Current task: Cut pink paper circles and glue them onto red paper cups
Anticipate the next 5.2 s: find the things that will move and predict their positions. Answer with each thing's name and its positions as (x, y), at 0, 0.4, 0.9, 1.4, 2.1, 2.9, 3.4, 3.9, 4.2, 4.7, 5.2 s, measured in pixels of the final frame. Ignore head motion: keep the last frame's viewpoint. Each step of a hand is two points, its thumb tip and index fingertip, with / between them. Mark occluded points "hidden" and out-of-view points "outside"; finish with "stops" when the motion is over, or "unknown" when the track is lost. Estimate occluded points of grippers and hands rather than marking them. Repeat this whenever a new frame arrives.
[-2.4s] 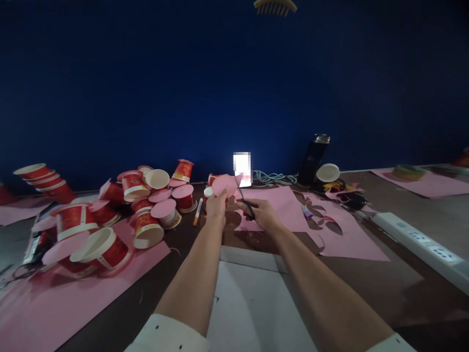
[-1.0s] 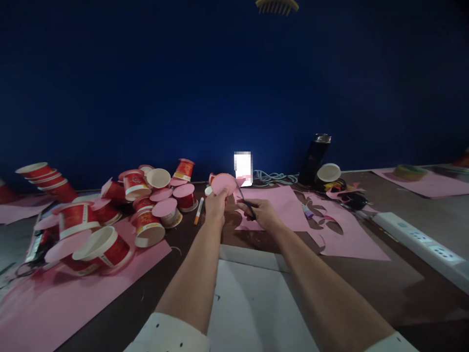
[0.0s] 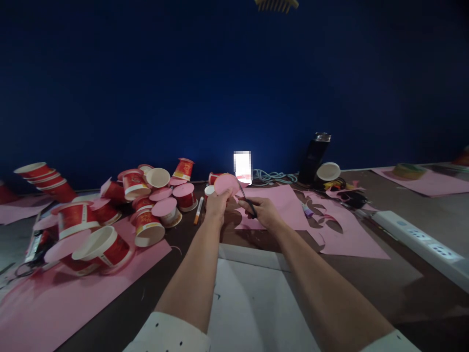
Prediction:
red paper cup with pink paper top: (226, 188) (225, 187) (228, 188) (227, 188) (229, 189) (228, 191) (229, 192) (228, 191) (227, 191) (226, 191) (216, 186)
left hand: (232, 188)/(230, 192) (231, 186)/(228, 190) (235, 187)/(232, 192) (233, 187)/(230, 192) (234, 188)/(233, 191) (233, 187)/(230, 191) (235, 189)/(230, 192) (234, 189)/(229, 192) (234, 189)/(230, 194) (233, 189)/(228, 191) (221, 188)/(217, 188)

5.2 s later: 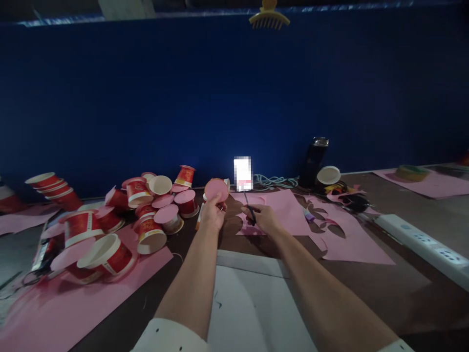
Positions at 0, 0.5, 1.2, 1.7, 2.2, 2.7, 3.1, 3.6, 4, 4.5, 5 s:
red paper cup with pink paper top: (216, 193) (225, 195) (225, 195) (228, 195) (229, 195) (230, 195) (229, 196) (230, 196) (225, 195) (227, 196) (229, 196)
left hand: (221, 194)/(217, 194) (229, 195)/(226, 195) (228, 195)/(225, 197) (233, 195)/(228, 197) (234, 196)/(230, 196) (235, 197)/(230, 196) (235, 197)/(230, 196) (234, 196)/(229, 197) (229, 196)/(226, 195) (231, 196)/(227, 197) (232, 197)/(229, 197)

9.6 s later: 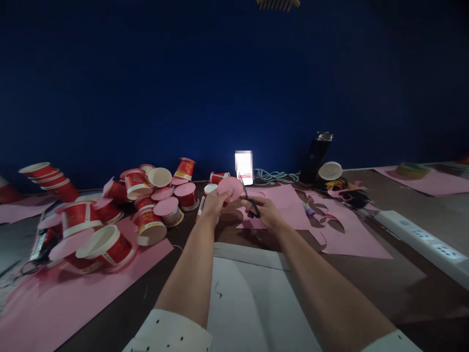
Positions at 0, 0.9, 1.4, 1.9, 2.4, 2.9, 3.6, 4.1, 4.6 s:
red paper cup with pink paper top: (230, 191) (230, 191) (230, 191) (229, 191) (228, 189) (218, 187) (221, 187) stops
left hand: (234, 188)/(231, 191) (234, 189)/(232, 190) (235, 190)/(232, 191) (233, 189)/(231, 189) (231, 188)/(228, 189) (222, 185)/(217, 185) (224, 185)/(219, 186) (225, 185)/(222, 189) (227, 187)/(223, 189)

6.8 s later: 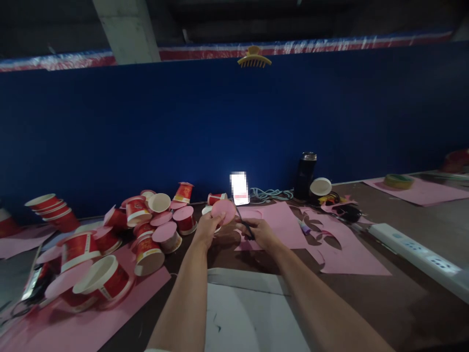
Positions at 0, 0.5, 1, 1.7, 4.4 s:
right hand: (236, 226)/(234, 222) (236, 225)/(234, 222) (237, 223)/(238, 220) (241, 221)/(243, 218) (232, 231)/(229, 225)

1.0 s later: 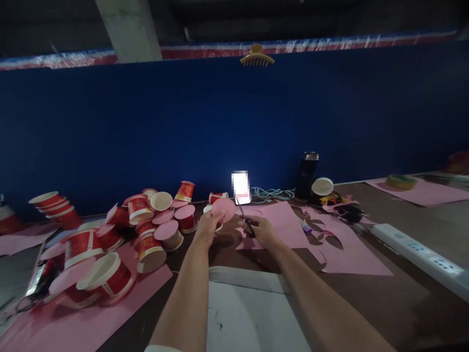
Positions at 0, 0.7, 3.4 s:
right hand: (239, 222)/(240, 219) (242, 220)/(244, 217) (233, 230)/(231, 224)

